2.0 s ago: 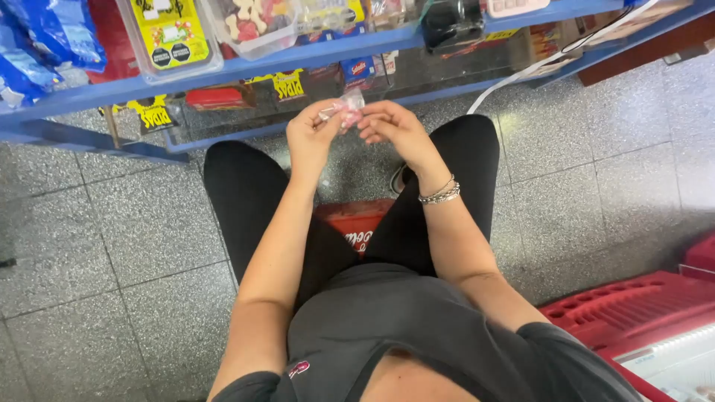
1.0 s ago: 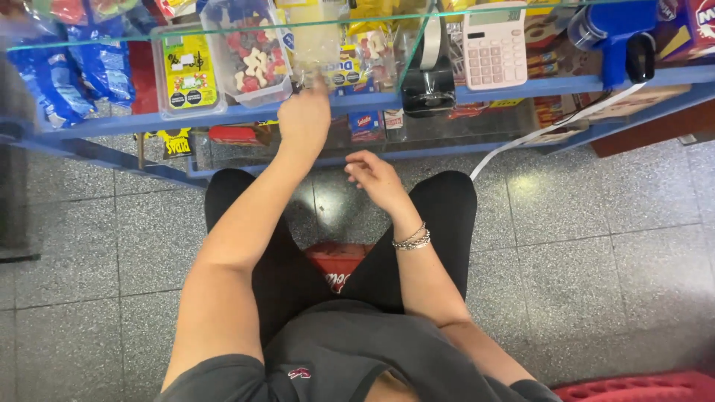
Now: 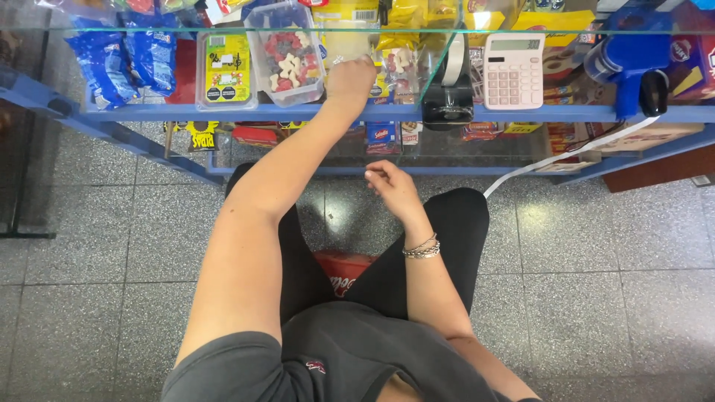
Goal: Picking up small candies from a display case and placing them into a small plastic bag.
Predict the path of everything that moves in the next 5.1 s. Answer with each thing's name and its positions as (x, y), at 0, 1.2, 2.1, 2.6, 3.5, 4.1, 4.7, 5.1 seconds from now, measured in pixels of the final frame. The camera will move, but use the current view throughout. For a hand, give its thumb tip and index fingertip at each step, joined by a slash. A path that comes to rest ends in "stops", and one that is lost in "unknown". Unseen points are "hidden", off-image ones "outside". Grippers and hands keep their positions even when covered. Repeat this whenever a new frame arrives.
small clear plastic bag: (349, 60) (360, 167) (361, 161) (361, 165) (365, 166) (360, 166) (357, 167) (355, 181)
left hand: (349, 80)/(357, 71) (349, 165)/(351, 157) (353, 158)/(355, 158) (346, 157)/(350, 151) (350, 156)/(350, 153) (350, 155)/(349, 152) (349, 153)/(349, 151) (362, 171)/(361, 149)
right hand: (368, 174)/(366, 170) (374, 166)/(376, 162) (376, 160)/(377, 162) (372, 161)/(375, 165) (377, 159)/(381, 171) (373, 161)/(374, 167) (373, 160)/(371, 160) (368, 162)/(368, 169)

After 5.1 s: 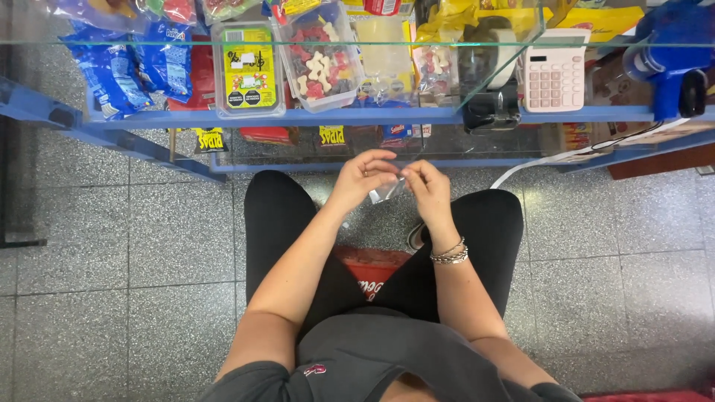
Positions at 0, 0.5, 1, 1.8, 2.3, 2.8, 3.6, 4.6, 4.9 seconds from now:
small clear plastic bag: (389, 189) (394, 182) (396, 176) (402, 174) (392, 163) (398, 161) (394, 163) (384, 162) (378, 164)
left hand: (398, 180)/(395, 155) (395, 170)/(392, 178) (399, 171)/(401, 164) (388, 167)/(392, 162) (376, 157)/(381, 153) (388, 168)/(380, 162) (386, 181)/(392, 169) (380, 170)/(380, 168) (377, 170)/(376, 171)
right hand: (403, 169)/(402, 176) (406, 168)/(405, 187) (403, 170)/(402, 167) (415, 163)/(413, 167) (401, 166)/(411, 163) (414, 162)/(429, 151) (397, 173)/(398, 174) (380, 185)/(377, 180) (381, 186)/(381, 183)

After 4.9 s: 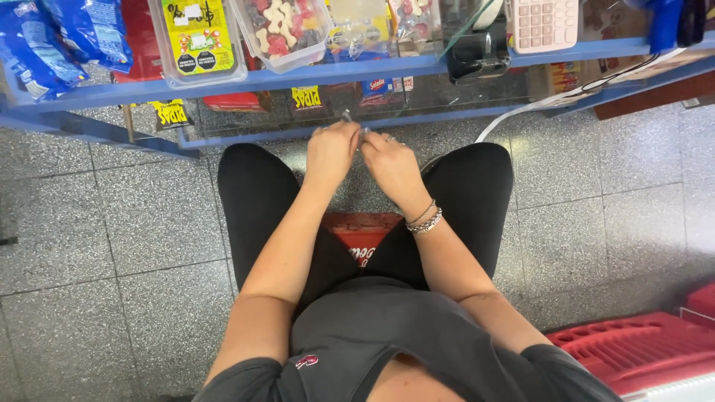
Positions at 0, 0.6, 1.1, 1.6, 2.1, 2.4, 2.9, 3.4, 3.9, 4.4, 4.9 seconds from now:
small clear plastic bag: (357, 127) (359, 143) (369, 146) (371, 143) (353, 129) (369, 136) (378, 118) (378, 121) (384, 119) (395, 131) (391, 120)
left hand: (357, 133)/(356, 135) (350, 140)/(351, 140) (361, 143)/(362, 147) (357, 142)/(358, 148) (345, 119)/(343, 121) (359, 124)/(359, 123) (288, 34)/(293, 26) outside (329, 65)/(334, 67) (395, 111)/(387, 117) (279, 14)/(282, 23)
right hand: (363, 152)/(362, 148) (362, 164)/(363, 166) (369, 161)/(370, 168) (368, 158)/(368, 165) (405, 121)/(395, 111) (381, 130)/(372, 120) (388, 123)/(385, 120) (390, 125)/(387, 119) (395, 120)/(394, 121) (399, 119)/(388, 114) (392, 122)/(385, 115)

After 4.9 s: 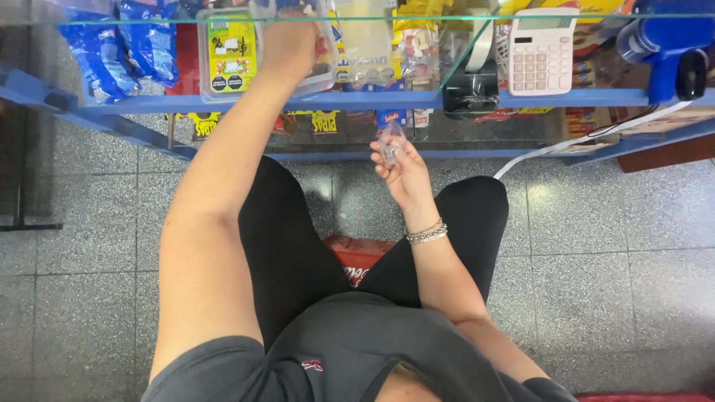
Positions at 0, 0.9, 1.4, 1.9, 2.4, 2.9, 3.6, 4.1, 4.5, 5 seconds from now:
red gummy candy: hidden hidden hidden hidden hidden hidden (362, 94) (390, 155) (386, 149) (388, 146)
left hand: (304, 47)/(306, 55) (389, 133)/(389, 122) unknown

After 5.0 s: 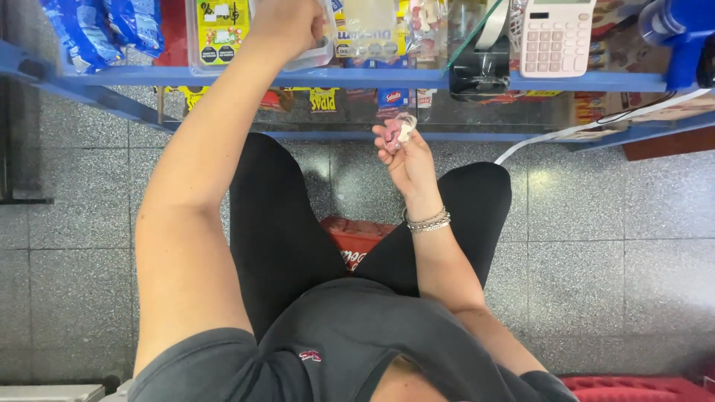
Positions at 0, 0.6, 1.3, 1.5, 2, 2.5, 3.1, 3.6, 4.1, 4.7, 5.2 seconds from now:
small clear plastic bag: (398, 132) (395, 134) (399, 133) (405, 135) (379, 122) (373, 136) (378, 132) (375, 132) (373, 142) (374, 145) (368, 147)
white bone-shaped candy: (406, 132) (404, 133) (409, 134) (415, 137) (381, 131) (371, 145) (382, 141) (380, 141) (383, 149) (384, 153) (373, 156)
left hand: (309, 35)/(310, 42) (316, 39)/(321, 40) (420, 162)/(391, 114) (417, 149)/(407, 127) (375, 113)/(388, 114) (370, 126)/(374, 121) (382, 145)/(376, 121) (372, 130)/(376, 123) (349, 120)/(354, 116) (337, 115)/(338, 115) (369, 136)/(379, 132)
right hand: (394, 131)/(387, 123) (395, 130)/(387, 124) (404, 132)/(399, 128) (412, 135)/(408, 127) (397, 139)/(396, 127) (381, 147)/(385, 128) (378, 146)/(385, 127) (380, 142)/(386, 127) (385, 143)/(388, 136) stops

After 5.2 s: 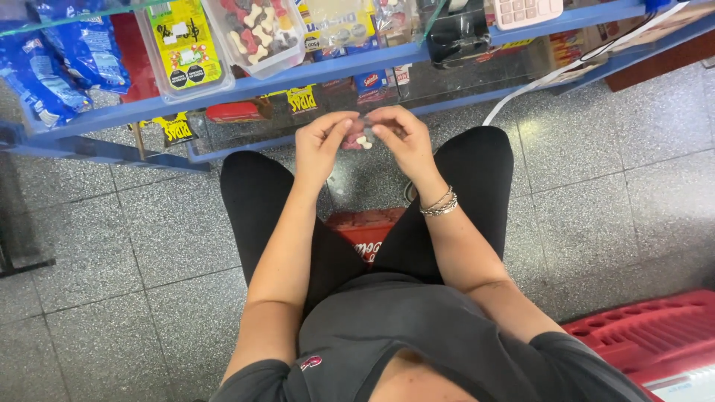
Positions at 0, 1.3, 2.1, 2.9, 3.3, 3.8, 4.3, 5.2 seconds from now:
small clear plastic bag: (357, 134) (368, 131) (372, 136) (371, 134) (370, 135) (363, 127) (353, 125) (353, 124)
white bone-shaped candy: (364, 142) (376, 137) (380, 139) (378, 137) (376, 137) (369, 134) (360, 132) (359, 130)
left hand: (355, 122)/(365, 115) (354, 119)/(361, 113) (352, 131)/(362, 126) (360, 130)/(361, 126) (360, 128)/(360, 127) (351, 124)/(352, 129) (342, 121)/(343, 127) (342, 121)/(344, 125)
right hand: (372, 125)/(371, 116) (384, 118)/(382, 114) (389, 123)/(384, 120) (387, 123)/(380, 130) (391, 121)/(383, 127) (465, 86)/(461, 77) (469, 21)/(469, 37) (467, 44)/(470, 63)

